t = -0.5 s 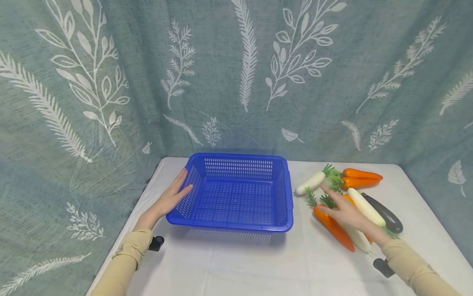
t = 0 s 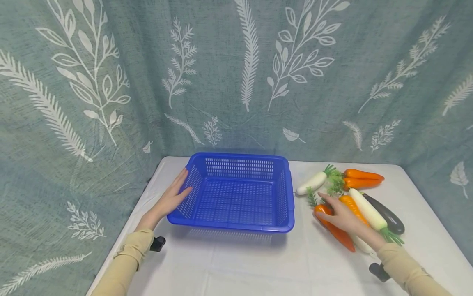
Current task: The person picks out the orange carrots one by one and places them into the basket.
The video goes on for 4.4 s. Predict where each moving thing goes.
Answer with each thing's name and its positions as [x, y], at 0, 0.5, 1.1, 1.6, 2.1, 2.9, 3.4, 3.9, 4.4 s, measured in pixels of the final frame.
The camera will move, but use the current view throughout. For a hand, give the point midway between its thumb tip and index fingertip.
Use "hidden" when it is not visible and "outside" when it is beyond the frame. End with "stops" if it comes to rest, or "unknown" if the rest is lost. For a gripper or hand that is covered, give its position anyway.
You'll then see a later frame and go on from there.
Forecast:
dark orange carrot: [333, 227] [332, 227] [331, 226] [331, 224] [328, 218] [320, 202] [306, 193] [287, 191] [269, 192]
right hand: [306, 201] [304, 207] [303, 207] [304, 205] [306, 196] [305, 178] [296, 170] [280, 168] [265, 172]

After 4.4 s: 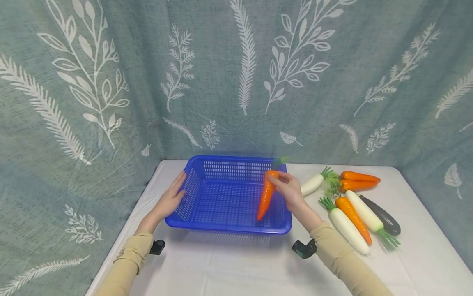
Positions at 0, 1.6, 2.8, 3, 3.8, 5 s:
dark orange carrot: [267, 194] [246, 199] [235, 200] [234, 201] [234, 203] [237, 205]
right hand: [263, 175] [242, 181] [231, 182] [229, 183] [225, 185] [232, 191]

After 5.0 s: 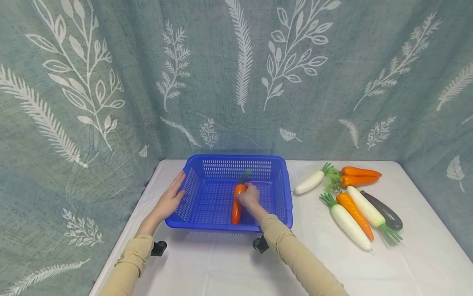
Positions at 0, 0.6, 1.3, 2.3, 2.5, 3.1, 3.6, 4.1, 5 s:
dark orange carrot: [237, 203] [232, 203] [226, 203] [220, 203] stops
right hand: [232, 189] [229, 192] [223, 194] [216, 201] [216, 200] [217, 200] [216, 200] [217, 199] [235, 189]

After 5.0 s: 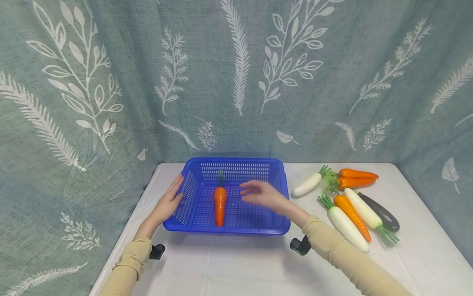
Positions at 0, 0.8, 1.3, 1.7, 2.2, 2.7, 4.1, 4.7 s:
right hand: [232, 192] [259, 182] [278, 175] [289, 175] [306, 176] [322, 179] [328, 193] [325, 197]

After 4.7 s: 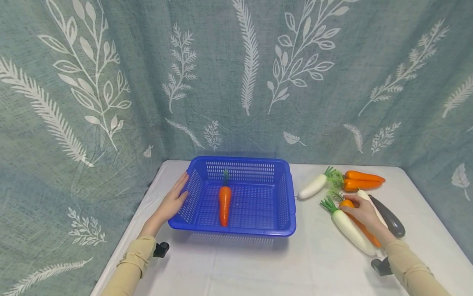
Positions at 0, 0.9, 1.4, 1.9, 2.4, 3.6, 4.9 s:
light orange carrot: [359, 221] [359, 221] [359, 221] [359, 221] [360, 221] [363, 215] [357, 209]
right hand: [331, 200] [329, 200] [330, 200] [330, 200] [330, 199] [336, 191] [331, 183]

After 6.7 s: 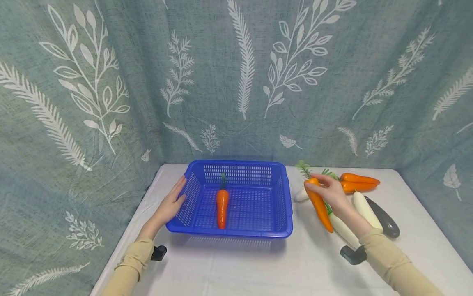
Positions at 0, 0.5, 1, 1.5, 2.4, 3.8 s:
light orange carrot: [319, 203] [309, 201] [298, 200] [288, 200] [270, 202] [246, 206]
right hand: [298, 177] [289, 175] [279, 174] [271, 174] [257, 177] [232, 184]

